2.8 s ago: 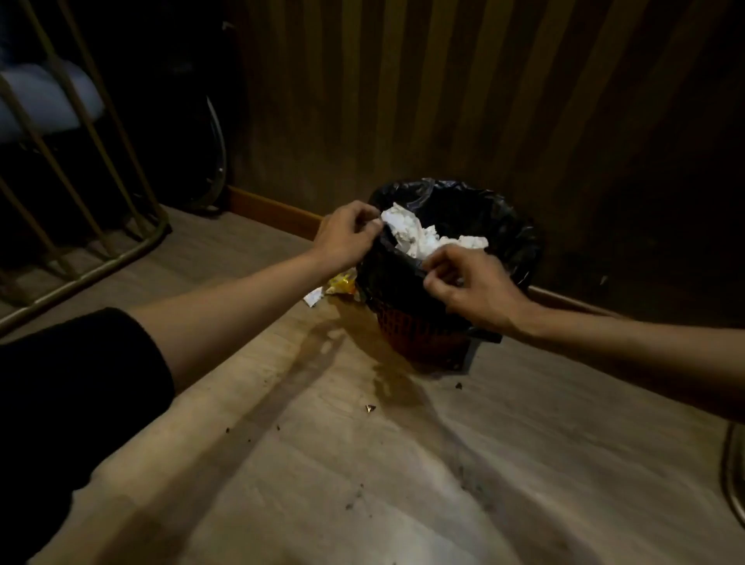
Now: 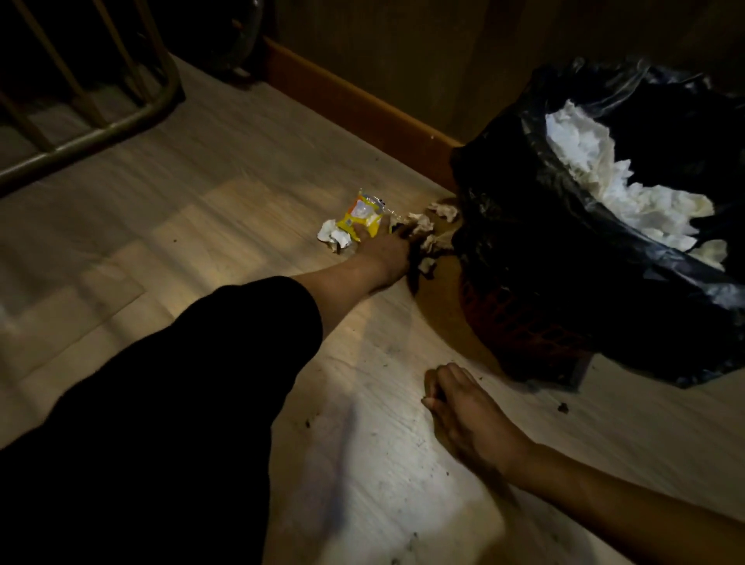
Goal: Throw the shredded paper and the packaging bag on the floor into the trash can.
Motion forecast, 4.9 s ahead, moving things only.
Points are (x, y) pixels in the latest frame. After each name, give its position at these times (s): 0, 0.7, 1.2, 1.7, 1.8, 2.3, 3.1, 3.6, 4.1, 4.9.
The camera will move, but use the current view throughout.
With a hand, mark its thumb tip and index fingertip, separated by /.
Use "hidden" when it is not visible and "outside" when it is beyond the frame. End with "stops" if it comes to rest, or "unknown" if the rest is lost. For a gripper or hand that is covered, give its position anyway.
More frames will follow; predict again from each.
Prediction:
yellow packaging bag: (364, 217) (364, 217) (364, 217) (364, 217) (364, 217) (300, 256) (294, 271) (279, 297) (284, 300) (280, 252)
crumpled off-white paper scraps: (433, 228) (444, 213) (438, 215) (391, 278) (386, 289) (346, 309) (331, 360) (354, 280) (346, 265) (358, 324)
white paper piece: hidden (394, 281) (394, 281) (362, 273) (357, 281) (314, 305) (303, 323) (287, 352) (280, 351) (272, 300)
left hand: (407, 251)/(413, 229) (426, 233)/(434, 206) (433, 258)/(439, 223) (369, 303)/(372, 273) (367, 316)/(366, 286) (279, 298)/(269, 261) (281, 318)/(288, 298) (251, 323)/(248, 337) (263, 340)/(256, 327) (261, 295)/(254, 245)
right hand: (426, 397)/(435, 403) (428, 401)/(428, 406) (426, 402)/(427, 404) (424, 386)/(425, 394) (412, 359)/(414, 365) (365, 318)/(366, 319) (350, 367)/(335, 360) (348, 287)/(362, 305) (342, 270)/(355, 256) (354, 337)/(366, 316)

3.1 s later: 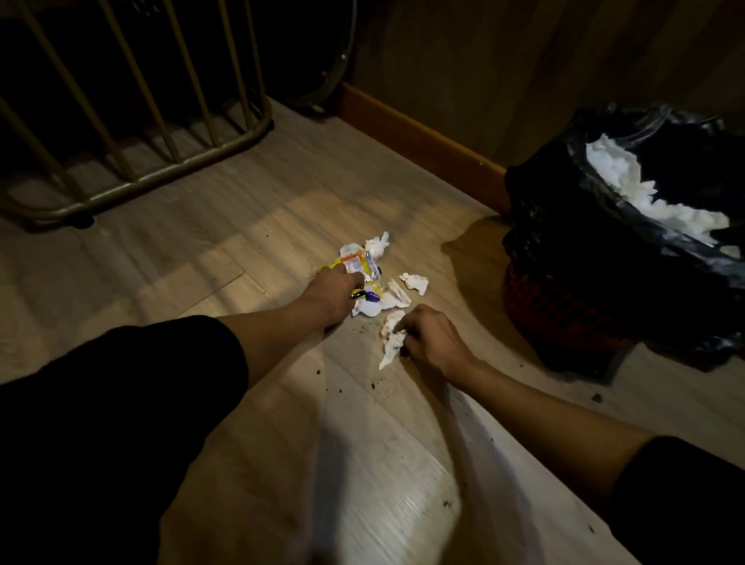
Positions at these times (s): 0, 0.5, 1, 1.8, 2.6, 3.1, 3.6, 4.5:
yellow packaging bag: (357, 268) (344, 287) (345, 289) (347, 249) (374, 285) (421, 235) (642, 111) outside
crumpled off-white paper scraps: (392, 338) (415, 274) (406, 263) (416, 311) (478, 338) (592, 239) outside outside
white paper piece: (370, 305) (361, 324) (354, 324) (349, 283) (365, 317) (404, 280) (620, 188) hidden
left hand: (353, 300)/(358, 285) (336, 297)/(328, 311) (341, 315)/(334, 304) (341, 278)/(337, 239) (366, 305)/(358, 280) (397, 267)/(402, 240) (627, 177)/(568, 154) outside
right hand: (410, 343)/(397, 337) (411, 277)/(420, 294) (404, 266)/(415, 255) (414, 319)/(424, 303) (478, 353)/(484, 326) (593, 267)/(596, 218) outside outside

